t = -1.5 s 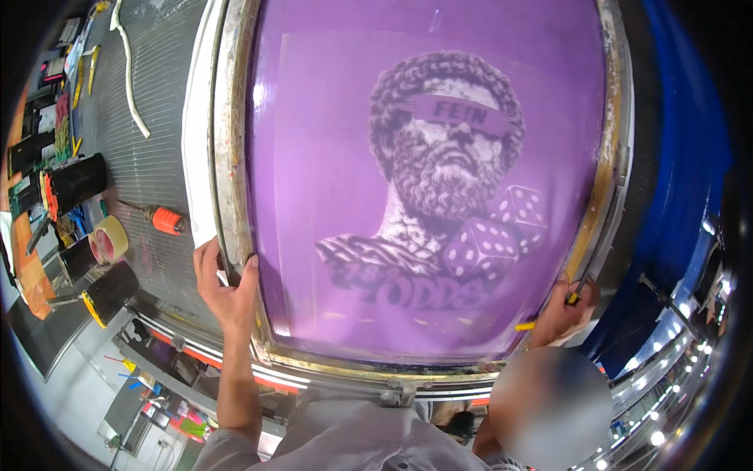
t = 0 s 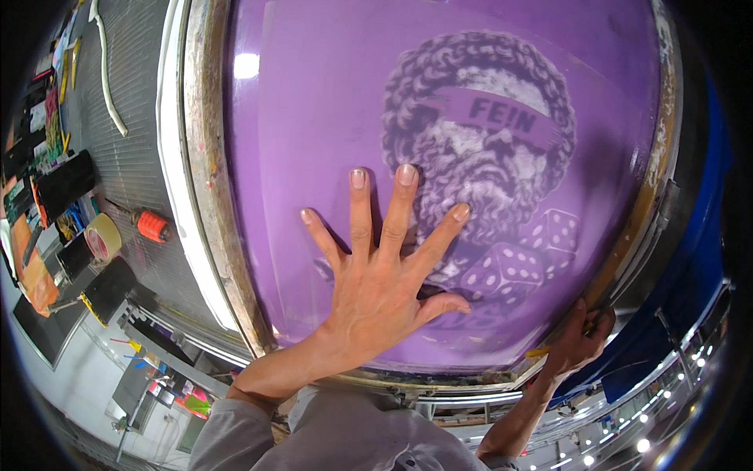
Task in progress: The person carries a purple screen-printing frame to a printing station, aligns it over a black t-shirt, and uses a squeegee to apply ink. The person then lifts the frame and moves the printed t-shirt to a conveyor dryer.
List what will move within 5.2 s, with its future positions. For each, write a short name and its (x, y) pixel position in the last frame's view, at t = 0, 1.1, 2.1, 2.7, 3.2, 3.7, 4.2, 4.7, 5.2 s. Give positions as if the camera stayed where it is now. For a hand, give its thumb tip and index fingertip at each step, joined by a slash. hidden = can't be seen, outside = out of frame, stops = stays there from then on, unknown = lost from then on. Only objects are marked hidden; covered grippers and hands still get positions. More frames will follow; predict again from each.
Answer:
purple screen-printing frame: (453, 141) (453, 141) (453, 141) (453, 141) (453, 141) (453, 141) (453, 141) (453, 141) (458, 87)
yellow T-handle wrench: (585, 330) (583, 329) (583, 331) (593, 322) (479, 424) (435, 396) outside outside (440, 444)
right hand: (582, 303)/(601, 301) (585, 301)/(590, 310) (585, 303)/(600, 303) (594, 307)/(601, 304) (473, 426)/(461, 422) (435, 398)/(423, 399) outside outside (428, 446)/(431, 442)

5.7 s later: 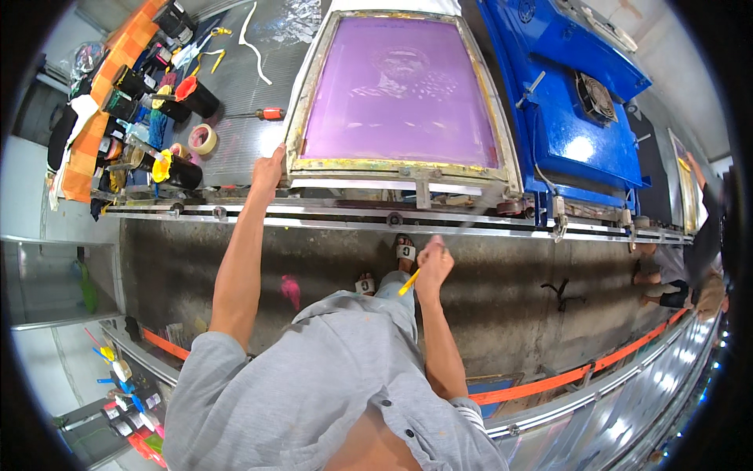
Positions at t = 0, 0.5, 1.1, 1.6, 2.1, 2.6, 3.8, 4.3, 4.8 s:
purple screen-printing frame: (398, 82) (399, 83) (398, 97) stops
yellow T-handle wrench: (431, 250) (432, 250) (485, 131) (487, 125) (491, 127) (496, 131) stops
left hand: (279, 143)/(279, 168) (285, 149)/(287, 174) (302, 178)/(291, 191) (317, 130)/(303, 123) (316, 130)/(302, 123) (311, 133)/(298, 116) (418, 128)/(398, 110) (425, 127)/(409, 106) (427, 125)/(407, 106)
right hand: (430, 236)/(419, 253) (429, 238)/(420, 252) (477, 134)/(488, 145) (483, 131)/(490, 134) (485, 133)/(494, 137) (488, 135)/(499, 134) stops

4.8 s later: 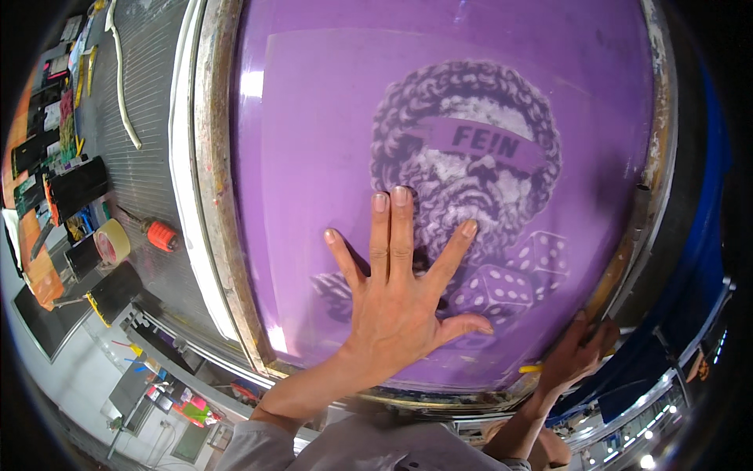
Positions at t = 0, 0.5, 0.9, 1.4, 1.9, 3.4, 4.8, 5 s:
yellow T-handle wrench: (598, 316) (596, 315) (596, 318) (594, 321) (590, 327) (592, 330) (163, 204) (162, 206)
orange-handled screwdriver: (153, 231) (153, 231) (153, 231) (153, 231) (153, 231) (153, 231) (199, 357) (205, 374)
left hand: (484, 325)/(464, 230) (497, 302)/(459, 184) (503, 286)/(473, 180) (505, 276)/(475, 182) (545, 249)/(494, 127) (528, 228)/(480, 110) (193, 335)/(192, 324) (202, 358)/(199, 346)
right hand: (586, 315)/(597, 317) (581, 316)/(596, 313) (581, 319)/(595, 316) (578, 320)/(593, 317) (577, 321)/(588, 322) (571, 325)/(571, 346) (181, 197)/(188, 192) (178, 198)/(183, 194)

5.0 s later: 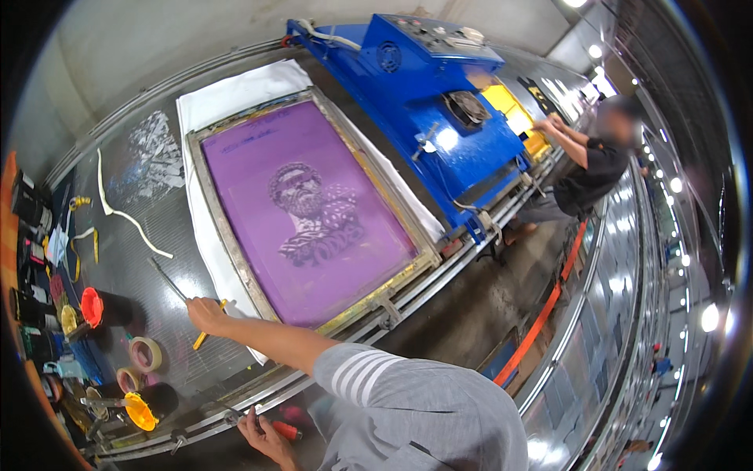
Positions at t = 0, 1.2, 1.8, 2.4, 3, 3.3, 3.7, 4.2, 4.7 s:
purple screen-printing frame: (301, 203) (301, 203) (323, 239) (327, 243) (313, 207) (313, 207) (313, 207) (313, 191) (317, 192)
orange-handled screwdriver: (271, 425) (348, 399) (339, 407) (335, 406) (374, 408) (424, 360) (449, 317) (466, 299) (465, 296)
left hand: (261, 418)/(253, 408) (277, 328)/(284, 349) (279, 324)/(288, 346) (283, 326)/(288, 346) (282, 334)/(278, 347) (344, 320)/(334, 313) (415, 284)/(423, 255) (419, 277)/(413, 248) (420, 277)/(414, 251)
right hand: (192, 309)/(194, 308) (353, 403)/(344, 393) (339, 410)/(335, 399) (332, 411)/(333, 398) (372, 415)/(370, 403) (419, 365)/(417, 354) (439, 320)/(437, 323) (454, 303)/(453, 306) (454, 302)/(450, 305)

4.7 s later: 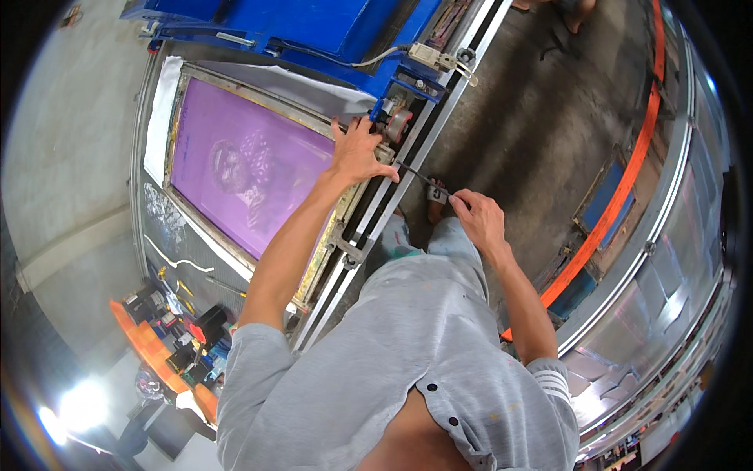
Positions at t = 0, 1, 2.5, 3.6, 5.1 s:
purple screen-printing frame: (241, 167) (243, 167) (258, 163) (266, 161) (266, 161)
orange-handled screwdriver: (456, 199) (452, 198) (298, 77) (297, 70) (296, 86)
left hand: (397, 180)/(380, 144) (402, 182)/(384, 146) (235, 236)/(228, 242) unknown
right hand: (456, 199)/(458, 199) (455, 197)/(457, 207) (291, 91)/(295, 69) (293, 82)/(292, 59) (291, 90)/(292, 71)

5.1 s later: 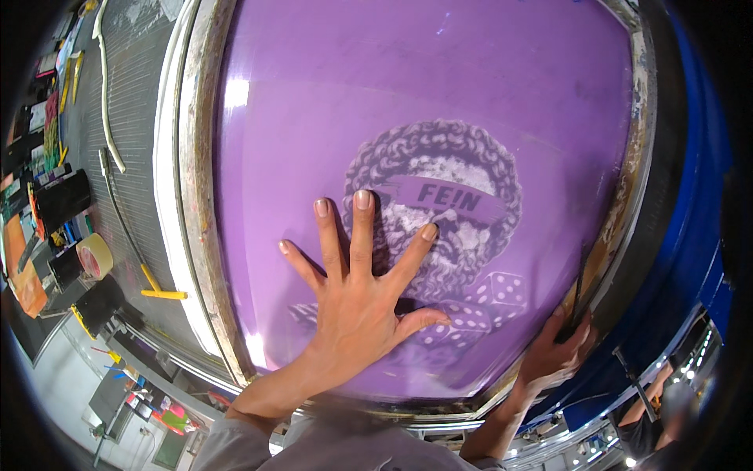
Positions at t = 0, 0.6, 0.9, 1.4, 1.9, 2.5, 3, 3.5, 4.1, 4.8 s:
orange-handled screwdriver: (567, 330) (562, 340) (560, 340) (561, 340) (561, 342) (568, 338) (570, 336) (572, 335) (574, 328) (582, 322)
left hand: (450, 317)/(421, 232) (498, 356)/(493, 266) (489, 349)/(489, 263) (498, 285)/(466, 161) (497, 274)/(469, 166) (434, 339)/(410, 239) (434, 366)/(411, 277) (437, 353)/(421, 272) (415, 363)/(409, 289) (402, 381)/(375, 321)

